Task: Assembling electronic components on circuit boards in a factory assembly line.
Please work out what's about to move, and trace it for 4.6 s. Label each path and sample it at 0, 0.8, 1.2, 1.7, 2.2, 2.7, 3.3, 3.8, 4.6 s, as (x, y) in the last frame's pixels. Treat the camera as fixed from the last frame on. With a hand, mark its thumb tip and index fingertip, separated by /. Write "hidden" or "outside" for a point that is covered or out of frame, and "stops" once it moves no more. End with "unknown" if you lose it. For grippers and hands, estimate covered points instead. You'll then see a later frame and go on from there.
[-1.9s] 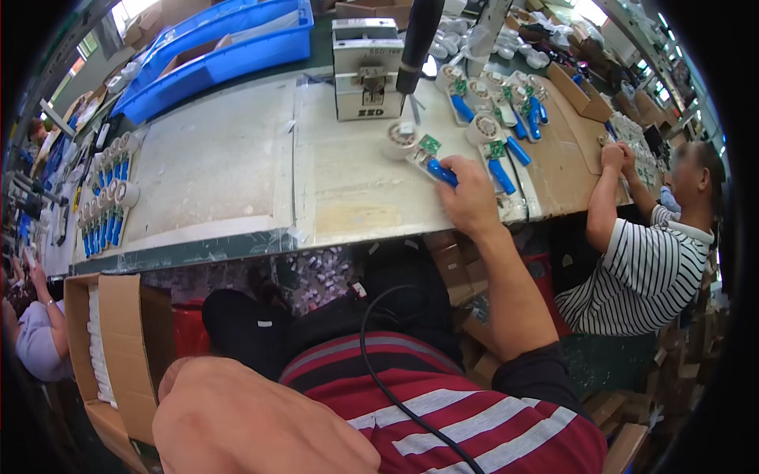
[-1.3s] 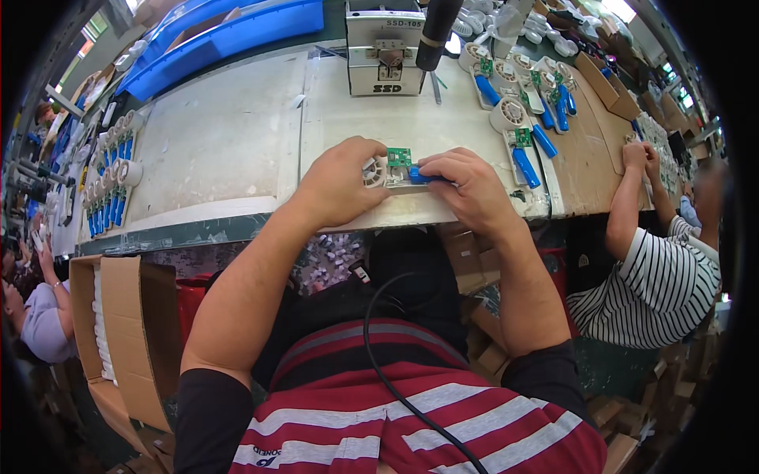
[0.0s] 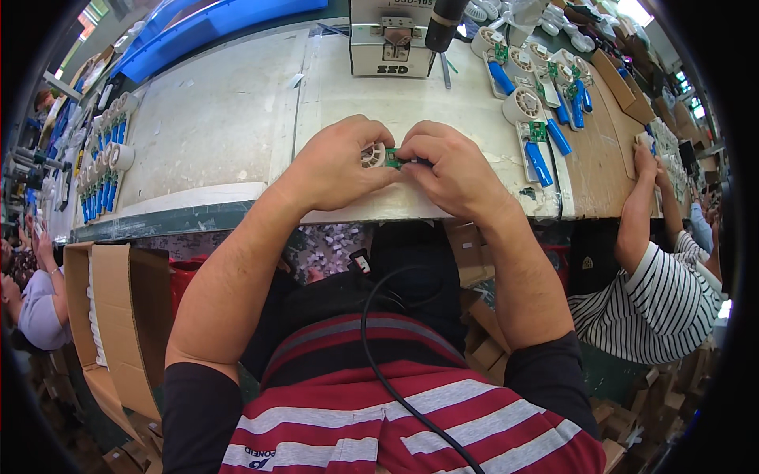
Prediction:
black electric screwdriver: (446, 18) (446, 18) (446, 18) outside outside outside outside outside outside
right hand: (408, 169)/(405, 157) (409, 172)/(411, 159) (420, 144)/(427, 117) outside outside outside outside outside outside

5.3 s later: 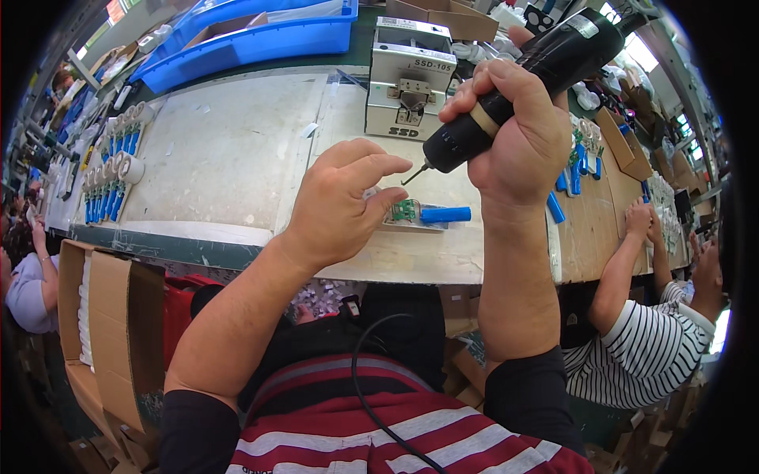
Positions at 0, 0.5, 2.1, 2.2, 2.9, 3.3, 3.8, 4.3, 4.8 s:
black electric screwdriver: (528, 81) (543, 97) (511, 122) (510, 122) (497, 117) (487, 119) (482, 108) (485, 31) (462, 29)
left hand: (397, 194)/(403, 163) (403, 199)/(401, 195) (395, 216)/(395, 202) (396, 216)/(396, 203) (394, 219)/(391, 205) (393, 220)/(390, 206) (393, 220)/(393, 202) (390, 224)/(398, 204) (392, 225)/(398, 206)
right hand: (505, 65)/(507, 29) (519, 86)/(519, 33) (455, 139)/(473, 80) (454, 139)/(471, 81) (444, 132)/(463, 78) (432, 143)/(451, 85) (424, 138)/(446, 82) (449, 23)/(462, 7) (428, 23)/(443, 9)

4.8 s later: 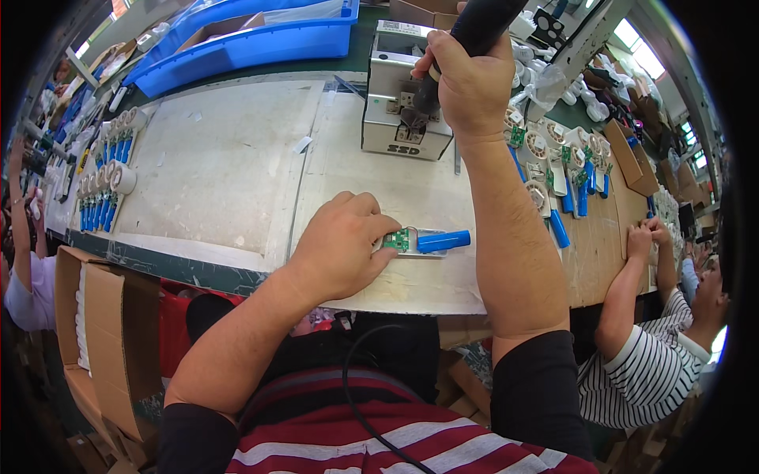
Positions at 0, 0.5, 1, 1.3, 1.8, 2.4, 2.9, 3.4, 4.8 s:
black electric screwdriver: (472, 38) (468, 40) (482, 41) (533, 71) (560, 112) (578, 135) (575, 138) (570, 146) hidden
left hand: (388, 251)/(395, 230) (387, 251)/(396, 230) (389, 253)/(397, 225) (382, 204)/(367, 166) (374, 215)/(370, 208) (382, 218)/(380, 219) (378, 220)/(373, 219) (375, 226)/(378, 219) (356, 238)/(356, 230)
right hand: (434, 30)/(452, 14) (430, 36)/(448, 16) (443, 37)/(464, 12) (485, 53)/(499, 18) (526, 98)/(528, 26) (555, 126)/(552, 48) (544, 133)/(548, 46) (539, 144)/(547, 60) unknown

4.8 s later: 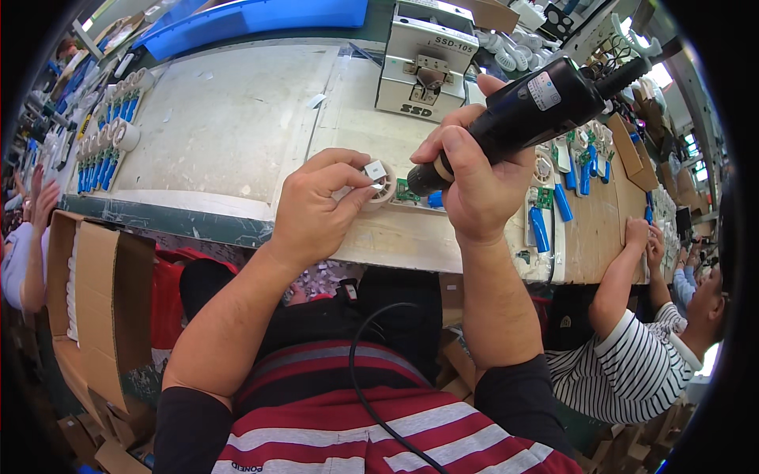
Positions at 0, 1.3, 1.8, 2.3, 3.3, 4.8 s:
white handheld fan assembly with green board and blue battery: (406, 192) (405, 199) (406, 201) (412, 198) (225, 107) (251, 64)
white handheld fan assembly with green board and blue battery: (541, 199) (541, 199) (541, 199) (541, 199) (541, 199) (425, 235)
black electric screwdriver: hidden (548, 126) (552, 128) (565, 107) (503, 84) (503, 84)
left hand: (367, 189)/(368, 180) (375, 200)/(368, 193) (382, 207)/(376, 200) (403, 196)/(400, 182) (208, 94)/(224, 71) (385, 226)/(407, 206)

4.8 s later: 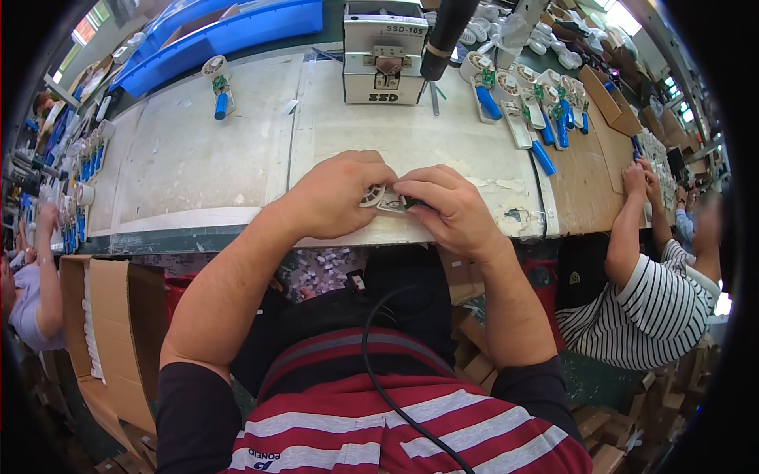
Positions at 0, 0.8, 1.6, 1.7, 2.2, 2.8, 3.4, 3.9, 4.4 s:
black electric screwdriver: (448, 28) (448, 28) (448, 28) (448, 28) (448, 28) (448, 28) (449, 16) (475, 83) (462, 92)
left hand: (370, 209)/(387, 186) (382, 202)/(382, 187) (382, 210)/(383, 185) (384, 209)/(385, 187) (385, 207)/(387, 189) (386, 209)/(389, 193) stops
right hand: (414, 211)/(399, 187) (408, 210)/(402, 188) (399, 211)/(393, 195) (400, 212)/(394, 196) (406, 207)/(409, 194) (406, 211)/(411, 197) (430, 25)/(448, 6) (446, 104)/(450, 66) (434, 120)/(442, 76)

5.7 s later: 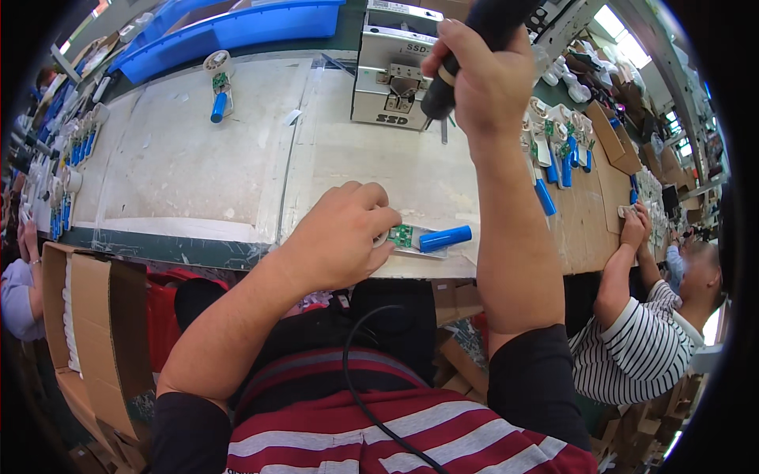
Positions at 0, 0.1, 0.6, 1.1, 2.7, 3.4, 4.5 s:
white handheld fan assembly with green board and blue battery: (401, 237) (400, 234) (399, 228) (401, 231) (396, 234) (267, 130) (249, 76)
white handheld fan assembly with green board and blue battery: (523, 147) (523, 147) (523, 147) (523, 147) (523, 147) (523, 147) (413, 221)
black electric screwdriver: (484, 33) (474, 21) (447, 17) (449, 17) (505, 174) (507, 58) (472, 59)
left hand: (384, 247)/(391, 223) (385, 249)/(395, 217) (382, 256)/(391, 190) (382, 251)/(369, 172) (381, 246)/(372, 193) (250, 116)/(275, 97) (385, 228)/(410, 177)
right hand: (437, 19)/(459, 3) (436, 3)/outside outside (415, 8)/outside (415, 197)/(437, 135) (451, 118)/(481, 87) (442, 258)/(446, 253)

